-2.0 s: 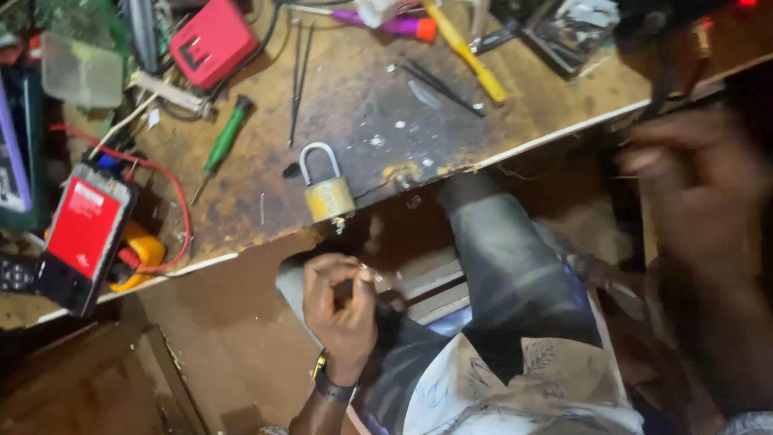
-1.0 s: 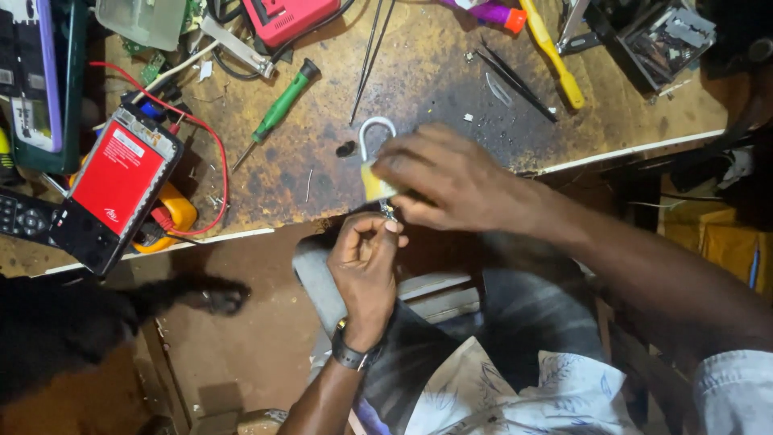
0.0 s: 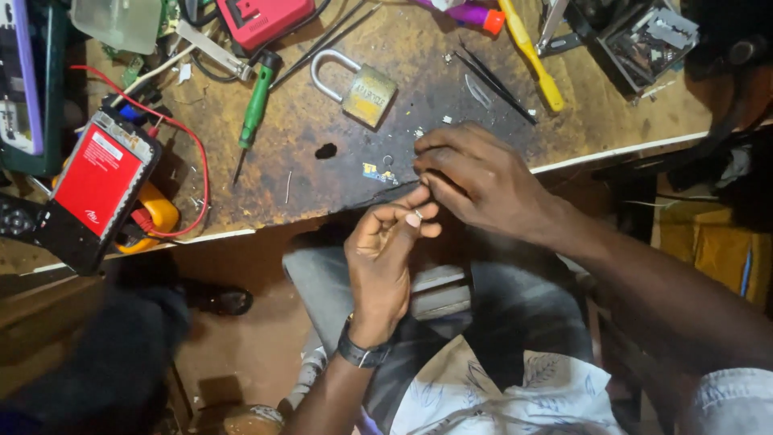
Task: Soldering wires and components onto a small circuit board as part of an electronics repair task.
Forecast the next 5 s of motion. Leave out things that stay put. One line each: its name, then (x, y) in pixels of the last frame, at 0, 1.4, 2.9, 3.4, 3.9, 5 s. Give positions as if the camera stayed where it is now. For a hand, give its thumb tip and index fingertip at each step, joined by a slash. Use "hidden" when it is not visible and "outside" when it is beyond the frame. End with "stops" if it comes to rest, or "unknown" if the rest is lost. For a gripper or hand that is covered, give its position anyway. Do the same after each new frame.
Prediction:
tiny silver connector: (418, 213) (373, 205) hidden hidden hidden hidden
left hand: (417, 215)/(415, 219) (376, 209)/(371, 215) (370, 199)/(385, 198) (369, 207)/(376, 199) (363, 204)/(377, 202) (368, 211)/(385, 206)
right hand: (421, 176)/(416, 167) (416, 197)/(403, 171) outside unknown

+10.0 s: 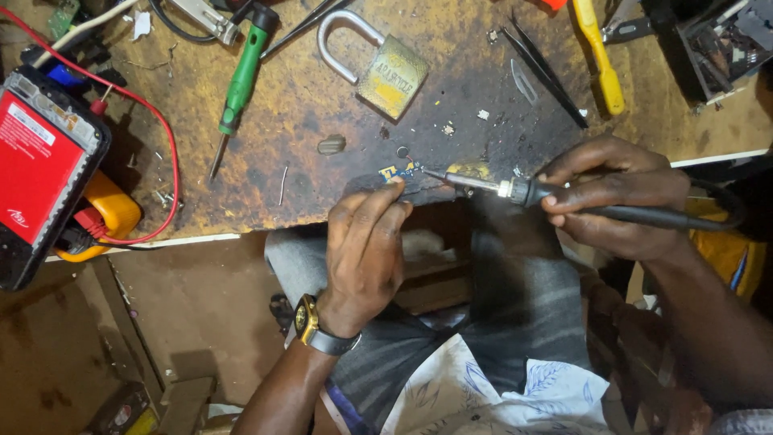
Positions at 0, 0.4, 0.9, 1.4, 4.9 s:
left hand: (394, 215)/(408, 208) (391, 217)/(409, 208) (395, 216)/(409, 207) (389, 216)/(408, 207) (407, 227)/(401, 209)

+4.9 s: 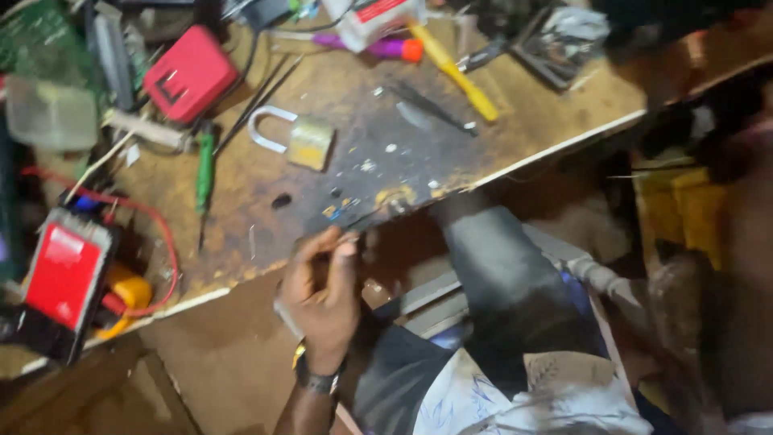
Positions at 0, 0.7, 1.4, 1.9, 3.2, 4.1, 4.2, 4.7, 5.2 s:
small blue circuit board: (341, 209) (341, 209) (341, 209) (364, 225) (370, 227) (374, 232) (374, 231) (375, 233) (379, 237)
tiny silver connector: hidden (356, 239) (353, 219) (354, 219) (363, 222) (361, 227) (362, 227) (362, 229) (363, 234)
left hand: (342, 245)/(335, 233) (356, 242)/(345, 224) (325, 218)/(321, 215) (341, 237)/(339, 219) (346, 234)/(340, 222) (343, 234)/(343, 225) (346, 233)/(343, 223) (350, 233)/(346, 228) (353, 235)/(346, 230)

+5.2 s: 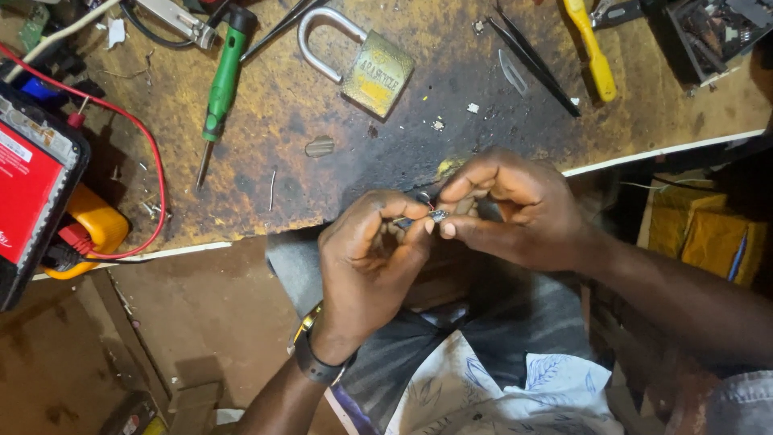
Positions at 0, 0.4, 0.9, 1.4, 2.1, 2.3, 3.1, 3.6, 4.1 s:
right hand: (446, 225)/(446, 192) (446, 223)/(442, 198) (440, 227)/(445, 208) (445, 230)/(448, 213) (446, 232)/(446, 214) (446, 229)/(446, 212) (446, 227)/(445, 214) (444, 230)/(443, 212) (442, 226)/(449, 218)

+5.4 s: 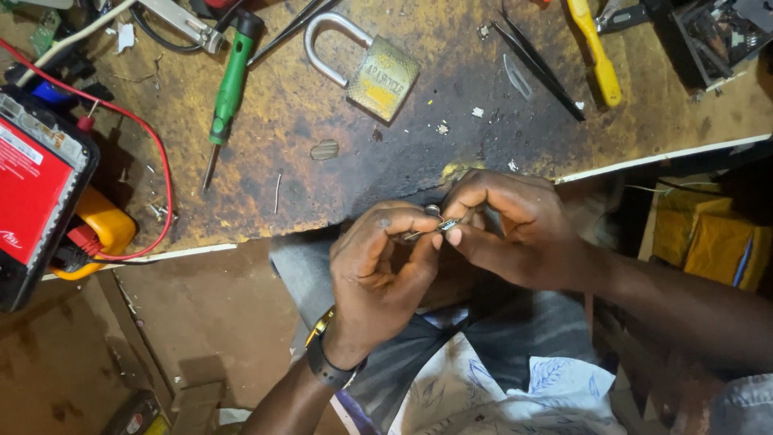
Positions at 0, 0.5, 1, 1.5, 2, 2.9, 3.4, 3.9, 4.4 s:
left hand: (442, 229)/(436, 223) (445, 228)/(436, 223) (436, 227)/(430, 223) (429, 224)/(425, 216) (426, 223)/(419, 214) (433, 224)/(426, 217) (434, 225)/(426, 221) (429, 225)/(423, 216) (431, 223)/(421, 214)

